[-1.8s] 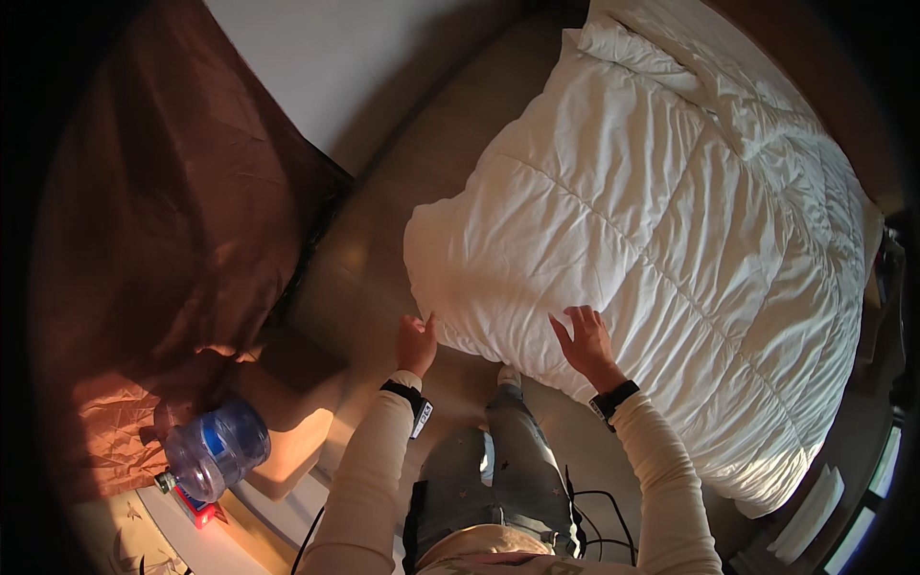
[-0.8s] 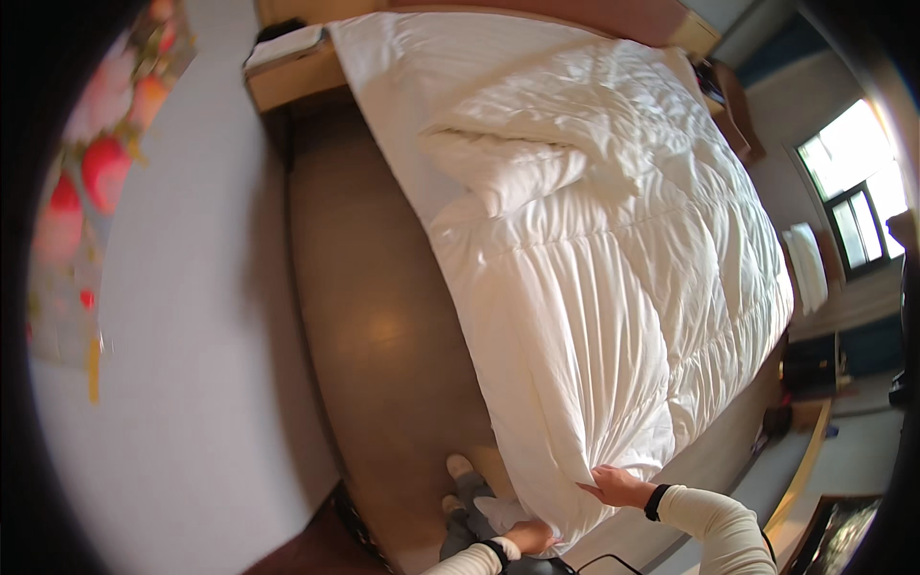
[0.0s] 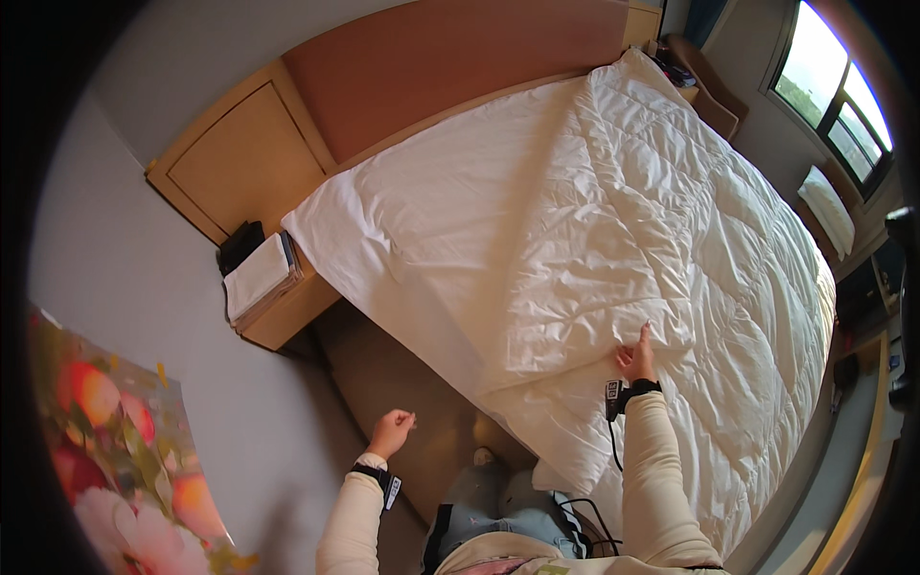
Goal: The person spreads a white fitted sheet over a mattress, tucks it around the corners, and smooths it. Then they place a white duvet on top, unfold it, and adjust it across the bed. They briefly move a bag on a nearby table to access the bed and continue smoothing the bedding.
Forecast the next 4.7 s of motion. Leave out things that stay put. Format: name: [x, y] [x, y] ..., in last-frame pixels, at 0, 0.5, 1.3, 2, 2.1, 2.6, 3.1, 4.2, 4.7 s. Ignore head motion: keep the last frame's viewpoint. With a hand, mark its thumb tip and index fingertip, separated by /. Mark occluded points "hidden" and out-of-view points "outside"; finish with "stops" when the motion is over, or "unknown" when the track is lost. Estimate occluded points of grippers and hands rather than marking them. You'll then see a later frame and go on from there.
white quilted duvet: [668, 287] [619, 189] [432, 158] [442, 178] [412, 164] [416, 162] [441, 178] [461, 176] [518, 195]
left hand: [413, 417]/[412, 420] [418, 240]/[405, 226] [318, 210]/[322, 216] [322, 238]/[323, 237] [321, 233]/[321, 230] [306, 235]/[300, 241] [280, 195]/[283, 193] [280, 171]/[277, 164] [319, 188]/[322, 171]
right hand: [648, 324]/[631, 339] [529, 238]/[539, 235] [334, 258]/[342, 245] [364, 290]/[373, 287] [345, 257]/[358, 245] [329, 229]/[337, 218] [300, 222]/[308, 208] [324, 264]/[335, 242] [316, 262]/[328, 237]

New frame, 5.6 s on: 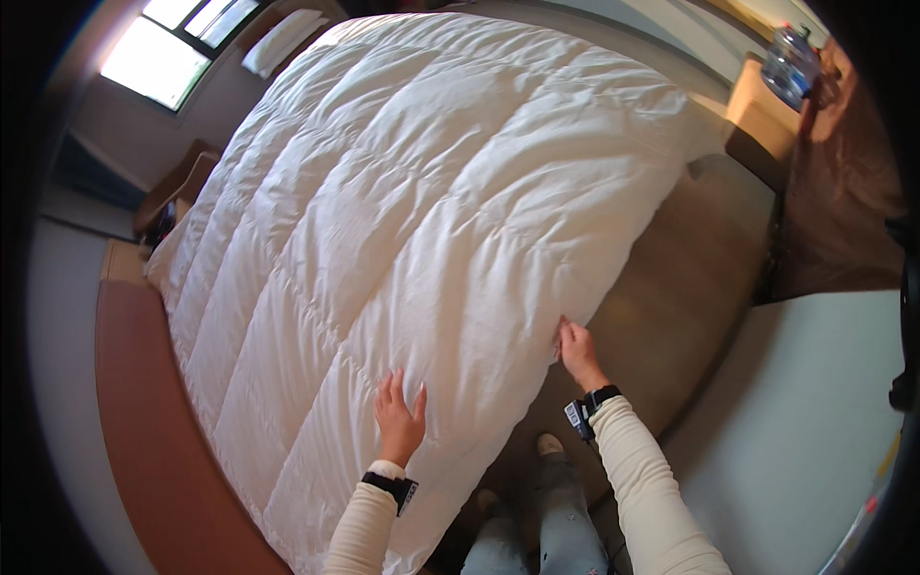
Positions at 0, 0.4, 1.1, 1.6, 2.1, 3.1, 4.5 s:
white quilted duvet: [402, 244] [466, 181] [518, 109] [608, 94] [615, 103] [616, 100] [430, 92]
left hand: [421, 398]/[398, 376] [569, 399]/[566, 369] [623, 243]/[622, 209] [670, 128]/[649, 94] [662, 136]/[646, 94] [660, 136]/[646, 95] [500, 120]/[513, 123]
right hand: [565, 320]/[562, 342] [649, 330]/[644, 350] [673, 211]/[669, 231] [691, 164]/[687, 189] [662, 163]/[639, 169] [660, 163]/[646, 165] [591, 130]/[577, 121]

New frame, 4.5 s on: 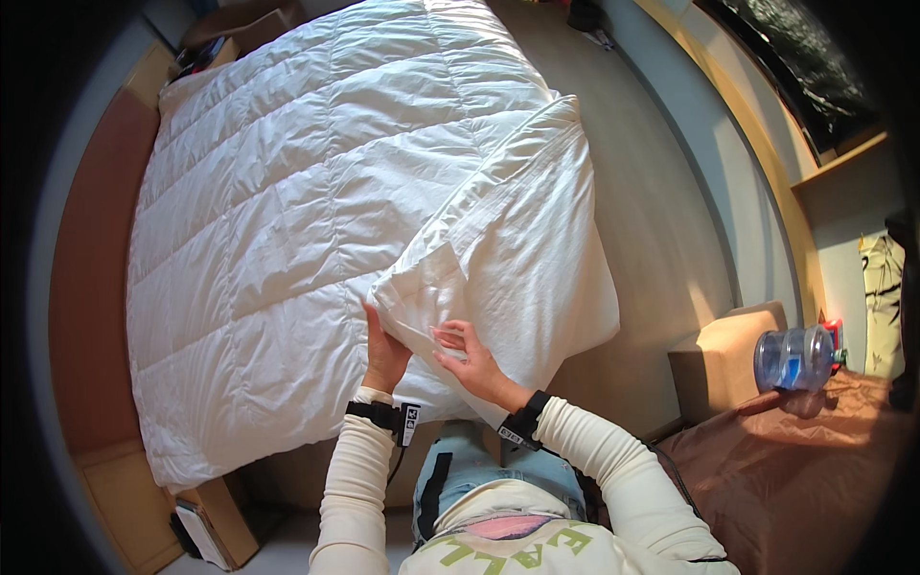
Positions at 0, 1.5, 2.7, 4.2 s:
white quilted duvet: [345, 230] [423, 224] [411, 198] [353, 226]
white duvet cover sheet: [539, 287] [579, 309] [584, 289] [546, 263]
left hand: [369, 303]/[400, 290] [501, 335]/[494, 332] [512, 301]/[507, 297] [474, 275]/[471, 267]
right hand: [436, 355]/[441, 332] [580, 288]/[583, 283] [556, 291]/[547, 309] [500, 279]/[492, 284]

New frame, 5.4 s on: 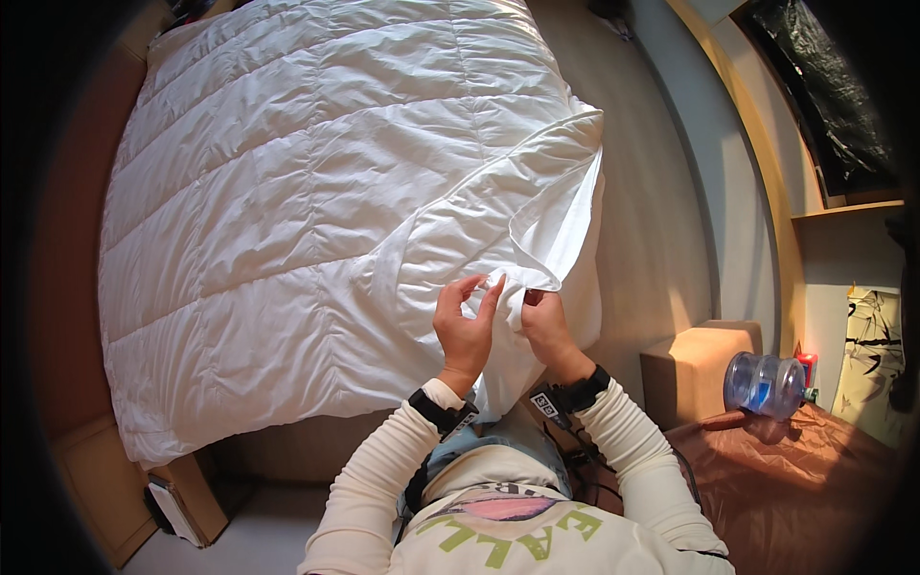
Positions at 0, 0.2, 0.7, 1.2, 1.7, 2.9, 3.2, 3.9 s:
white quilted duvet: [338, 208] [329, 216] [325, 213] [327, 215] [338, 221] [396, 215] [417, 211] [448, 205]
white duvet cover sheet: [546, 273] [546, 273] [543, 269] [534, 269] [522, 295] [598, 286] [604, 280] [581, 310]
left hand: [499, 288]/[481, 279] [502, 288]/[479, 279] [509, 289]/[486, 274] [523, 307]/[501, 277] [370, 271]/[363, 277] [568, 348]/[583, 341] [583, 367]/[600, 354] [528, 258]/[514, 279]
right hand: [504, 293]/[501, 278] [502, 294]/[497, 281] [510, 285]/[499, 276] [516, 284]/[499, 269] [520, 291]/[507, 279] [592, 323]/[579, 323] [593, 317]/[588, 320] [581, 332]/[586, 330]

